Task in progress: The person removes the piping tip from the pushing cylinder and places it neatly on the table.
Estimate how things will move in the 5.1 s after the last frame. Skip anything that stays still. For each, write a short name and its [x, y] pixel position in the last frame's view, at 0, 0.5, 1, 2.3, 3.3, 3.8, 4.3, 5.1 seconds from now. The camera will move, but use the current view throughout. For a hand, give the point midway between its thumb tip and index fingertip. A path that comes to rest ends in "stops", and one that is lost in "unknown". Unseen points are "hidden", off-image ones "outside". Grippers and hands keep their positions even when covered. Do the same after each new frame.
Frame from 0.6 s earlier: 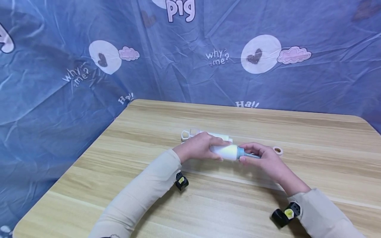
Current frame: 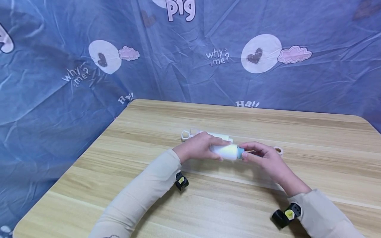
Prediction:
white piping cylinder with blue end: [218, 151] [218, 150] [218, 150] [217, 152] [212, 155] [212, 155] [212, 156] [204, 151]

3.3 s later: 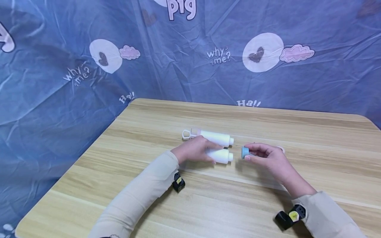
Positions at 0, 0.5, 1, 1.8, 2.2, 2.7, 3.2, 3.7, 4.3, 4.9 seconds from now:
white piping cylinder with blue end: [213, 155] [213, 155] [213, 156] [206, 151] stops
blue screw ring: [245, 153] [245, 152] [244, 153] [241, 152] [240, 151] [236, 149] [235, 150] [236, 150] [238, 152] [239, 153]
blue piping tip: hidden hidden hidden hidden hidden [244, 153] [245, 150] [243, 151] [232, 152] [232, 153]
left hand: [223, 158] [223, 159] [226, 158] [245, 154] [245, 153] [240, 151] [239, 151] [240, 152] stops

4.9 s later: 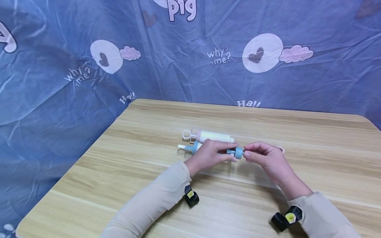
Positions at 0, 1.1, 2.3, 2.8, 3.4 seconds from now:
blue screw ring: [239, 153] [246, 151] [281, 157] [282, 161] [283, 164]
blue piping tip: [232, 152] [237, 151] [260, 159] [264, 162] [265, 163]
left hand: [242, 154] [247, 152] [267, 161] [269, 164] [269, 165]
right hand: [249, 152] [251, 150] [284, 155] [283, 160] [285, 164]

